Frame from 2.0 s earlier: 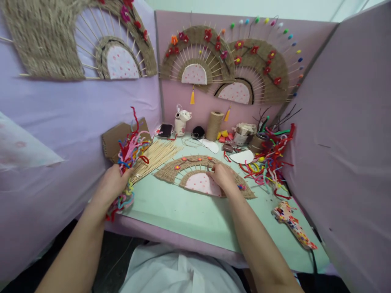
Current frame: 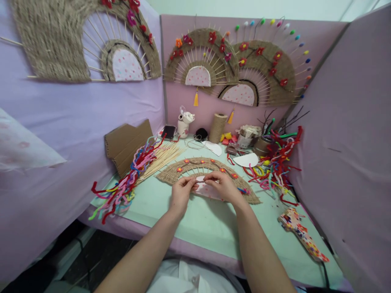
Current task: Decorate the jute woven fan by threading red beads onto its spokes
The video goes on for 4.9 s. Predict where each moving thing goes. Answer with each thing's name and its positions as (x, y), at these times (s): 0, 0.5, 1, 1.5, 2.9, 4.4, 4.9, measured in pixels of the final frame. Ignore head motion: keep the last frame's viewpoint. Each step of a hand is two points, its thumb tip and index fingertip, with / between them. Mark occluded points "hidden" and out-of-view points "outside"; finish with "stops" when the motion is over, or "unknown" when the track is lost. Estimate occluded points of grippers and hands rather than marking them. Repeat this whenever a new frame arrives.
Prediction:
short thin brown twig: (200, 181) (206, 174) (212, 155) (208, 160) stops
left hand: (197, 178)/(195, 180) (203, 174)/(200, 168) (205, 155)/(209, 154) (203, 161)/(205, 158) (208, 158)/(204, 155) (207, 158)/(204, 156) (205, 155)/(205, 155)
right hand: (206, 180)/(204, 182) (211, 176)/(209, 175) (219, 154)/(215, 154) (215, 162)/(212, 162) (208, 160)/(207, 158) (214, 159)/(212, 156) (213, 158)/(210, 157)

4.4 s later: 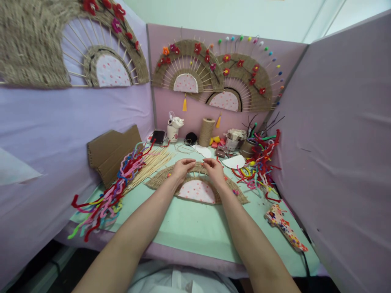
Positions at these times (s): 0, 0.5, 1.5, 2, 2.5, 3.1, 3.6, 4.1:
small blue and pink pipe cleaner scrap: (236, 192) (236, 192) (236, 192) (236, 192) (236, 192) (231, 191) outside hidden
left hand: (197, 163)/(194, 161) (195, 160)/(195, 160) (198, 162)/(202, 156) (180, 154)/(200, 154) (185, 155)/(202, 156) (194, 164)/(195, 161) (192, 156)/(193, 163) (198, 166)/(200, 160)
right hand: (204, 163)/(202, 161) (203, 163)/(200, 162) (195, 164)/(197, 155) (185, 171)/(192, 156) (182, 174)/(189, 157) (231, 194)/(228, 190) outside/(280, 286) (212, 170)/(208, 166)

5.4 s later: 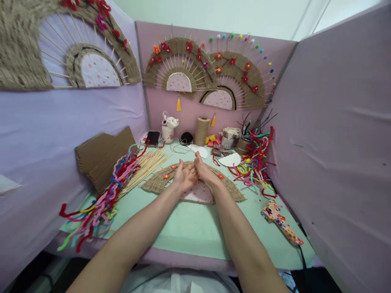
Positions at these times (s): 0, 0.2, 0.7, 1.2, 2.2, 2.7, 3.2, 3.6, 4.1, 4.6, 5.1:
left hand: (182, 158)/(199, 160) (191, 162)/(199, 162) (185, 159)/(194, 161) (196, 165)/(192, 166) (195, 165)/(192, 165) (194, 161)/(194, 158) (194, 166)/(196, 168) (193, 166)/(195, 170) (195, 168)/(200, 167) (191, 165)/(194, 165) (190, 165)/(191, 167)

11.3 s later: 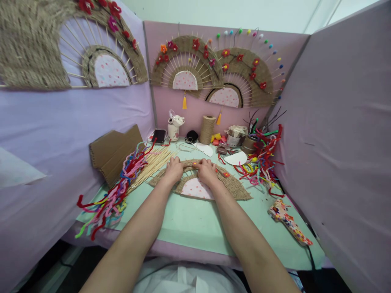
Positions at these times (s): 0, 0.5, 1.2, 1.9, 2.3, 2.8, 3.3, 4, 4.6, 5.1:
jute woven fan with orange flowers: (199, 177) (199, 177) (199, 177) (199, 177) (199, 177) (199, 177) (199, 177) (208, 173) (199, 171) (192, 178)
left hand: (185, 166)/(188, 167) (184, 166)/(185, 166) (181, 163)/(184, 162) (184, 166)/(191, 163) (184, 166)/(190, 164) (185, 164)/(191, 161) (171, 206)/(172, 197) (189, 187)/(186, 186) (182, 188)/(183, 185) (173, 197)/(174, 189)
right hand: (199, 168)/(192, 166) (195, 169)/(188, 165) (199, 165)/(194, 160) (228, 168)/(222, 162) (223, 168)/(218, 163) (221, 168)/(216, 163) (226, 188)/(222, 183) (231, 195)/(232, 192) (234, 199)/(233, 198) (234, 176)/(233, 161)

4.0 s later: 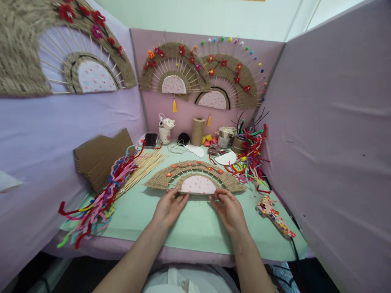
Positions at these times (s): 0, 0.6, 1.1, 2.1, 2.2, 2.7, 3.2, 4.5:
jute woven fan with orange flowers: (197, 174) (189, 173) (181, 180) (184, 188) stops
left hand: (178, 189)/(175, 189) (172, 191)/(173, 187) (162, 200)/(164, 192) (165, 204)/(167, 200) (165, 204)/(167, 201) (165, 205)/(165, 202) (165, 205)/(166, 201) (165, 206)/(163, 205)
right hand: (218, 195)/(220, 192) (221, 198)/(220, 197) (220, 176)/(219, 162) (210, 183)/(207, 171) (210, 183)/(207, 172) (209, 180)/(208, 166) (201, 178)/(198, 166) (207, 179)/(203, 170)

